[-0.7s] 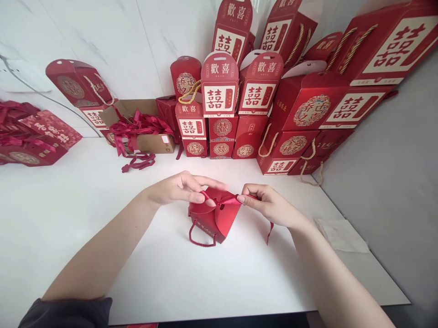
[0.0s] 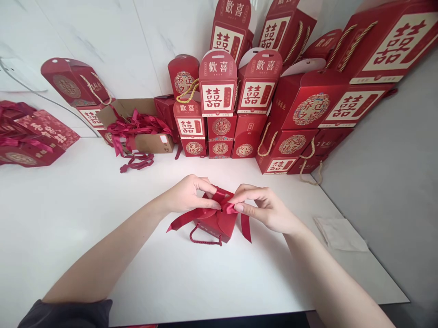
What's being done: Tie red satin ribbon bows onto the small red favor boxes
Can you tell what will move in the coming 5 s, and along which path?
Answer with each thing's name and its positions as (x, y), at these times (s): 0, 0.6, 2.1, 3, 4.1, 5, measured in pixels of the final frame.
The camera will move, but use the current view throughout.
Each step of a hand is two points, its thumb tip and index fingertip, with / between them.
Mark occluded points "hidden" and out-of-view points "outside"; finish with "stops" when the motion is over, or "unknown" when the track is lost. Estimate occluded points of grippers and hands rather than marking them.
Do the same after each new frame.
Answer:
red satin ribbon: (223, 209) (217, 207) (220, 207) (226, 201) (215, 199) (213, 201)
left hand: (222, 206)/(223, 205) (221, 203)/(220, 208) (201, 208)/(193, 213) (222, 202)/(223, 204) (220, 198)/(219, 203) (220, 196)/(212, 198)
right hand: (236, 207)/(227, 206) (224, 203)/(218, 193) (240, 202)/(249, 213) (239, 200)/(245, 210) (223, 197)/(222, 193) (218, 203)/(219, 193)

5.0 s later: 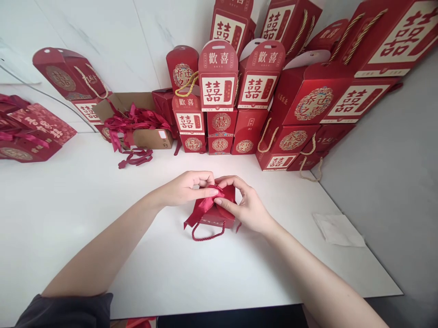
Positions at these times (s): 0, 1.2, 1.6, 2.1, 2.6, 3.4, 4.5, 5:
red satin ribbon: (212, 197) (215, 196) (216, 196) (215, 195) (217, 196) (220, 195) stops
right hand: (217, 199)/(219, 189) (224, 196)/(221, 191) (225, 199)/(223, 187) (218, 195)/(218, 191) (226, 199)/(224, 201) (229, 199)/(224, 195) (227, 193)/(224, 196) (230, 193)/(226, 197)

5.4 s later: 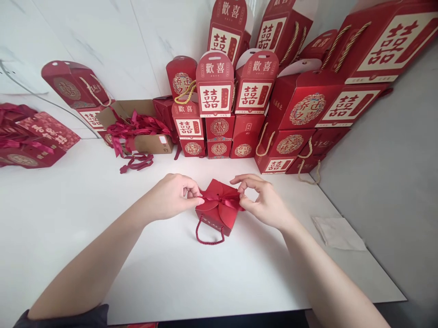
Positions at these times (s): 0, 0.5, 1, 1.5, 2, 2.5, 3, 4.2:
left hand: (203, 200)/(195, 203) (196, 204)/(205, 222) (196, 197)/(211, 210) (190, 189)/(203, 201) (199, 191)/(215, 194) (206, 200)/(200, 206) (217, 210)/(196, 205) (218, 205)/(191, 209)
right hand: (243, 197)/(242, 199) (235, 196)/(235, 198) (242, 189)/(242, 184) (242, 205)/(241, 204) (241, 205)/(240, 204) (244, 218)/(244, 210) (230, 210)/(231, 208) (237, 220)/(242, 217)

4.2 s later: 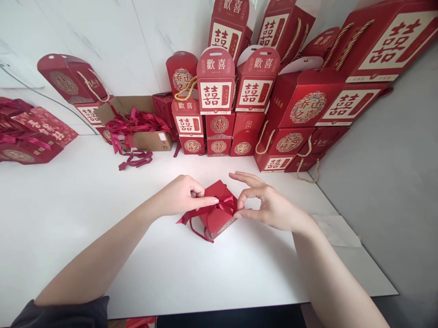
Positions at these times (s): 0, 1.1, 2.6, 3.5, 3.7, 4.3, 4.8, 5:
left hand: (217, 202)/(191, 206) (229, 212)/(200, 211) (222, 212)/(196, 210) (221, 203)/(196, 206) (223, 207)/(197, 207) (217, 208)/(200, 211) (220, 197)/(202, 209) (222, 201)/(201, 208)
right hand: (236, 217)/(241, 214) (229, 205)/(229, 211) (231, 191)/(233, 197) (201, 250)/(208, 253) (221, 227)/(221, 224) (236, 206)/(241, 204) (241, 201)/(247, 213) (247, 211)/(250, 220)

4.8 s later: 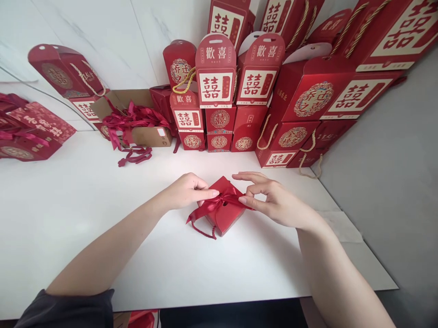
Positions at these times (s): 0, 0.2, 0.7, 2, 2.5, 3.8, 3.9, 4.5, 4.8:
left hand: (220, 194)/(202, 205) (222, 197)/(201, 205) (223, 213)/(202, 207) (209, 195)/(203, 203) (207, 216)/(199, 218) (219, 194)/(224, 182) (212, 192)/(220, 183) (208, 199)/(206, 196) (210, 196)/(200, 199)
right hand: (242, 198)/(248, 209) (248, 208)/(251, 216) (236, 184)/(236, 194) (235, 187)/(240, 199) (233, 191)/(245, 201) (248, 169)/(244, 176) (250, 168)/(250, 185) (231, 186)/(238, 196) (233, 186)/(244, 197)

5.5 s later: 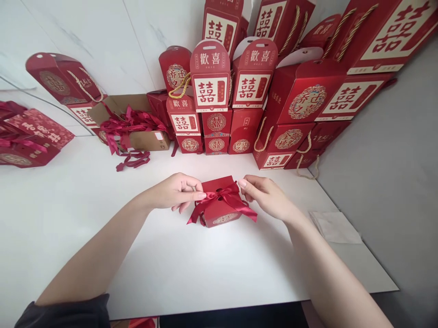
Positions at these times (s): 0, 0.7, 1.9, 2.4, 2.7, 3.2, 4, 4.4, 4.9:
small red favor box with cord handles: (220, 201) (217, 203) (221, 209) (219, 210) (219, 210) (219, 213) (211, 203) (215, 202) (217, 199)
red satin ribbon: (219, 195) (217, 196) (221, 202) (220, 202) (220, 202) (220, 205) (212, 196) (214, 195) (215, 193)
left hand: (206, 197)/(197, 204) (213, 190)/(195, 199) (216, 202)/(200, 203) (200, 206)/(203, 188) (199, 234)/(207, 178) (202, 209)/(194, 220) (206, 219)/(203, 234) (195, 209)/(188, 210) (206, 195)/(196, 205)
right hand: (237, 184)/(247, 199) (243, 212)/(243, 224) (254, 223)/(255, 230) (247, 181)/(250, 192) (241, 179)/(242, 184) (234, 188)/(233, 196) (217, 182)/(226, 197) (214, 178)/(223, 189) (215, 175)/(221, 184)

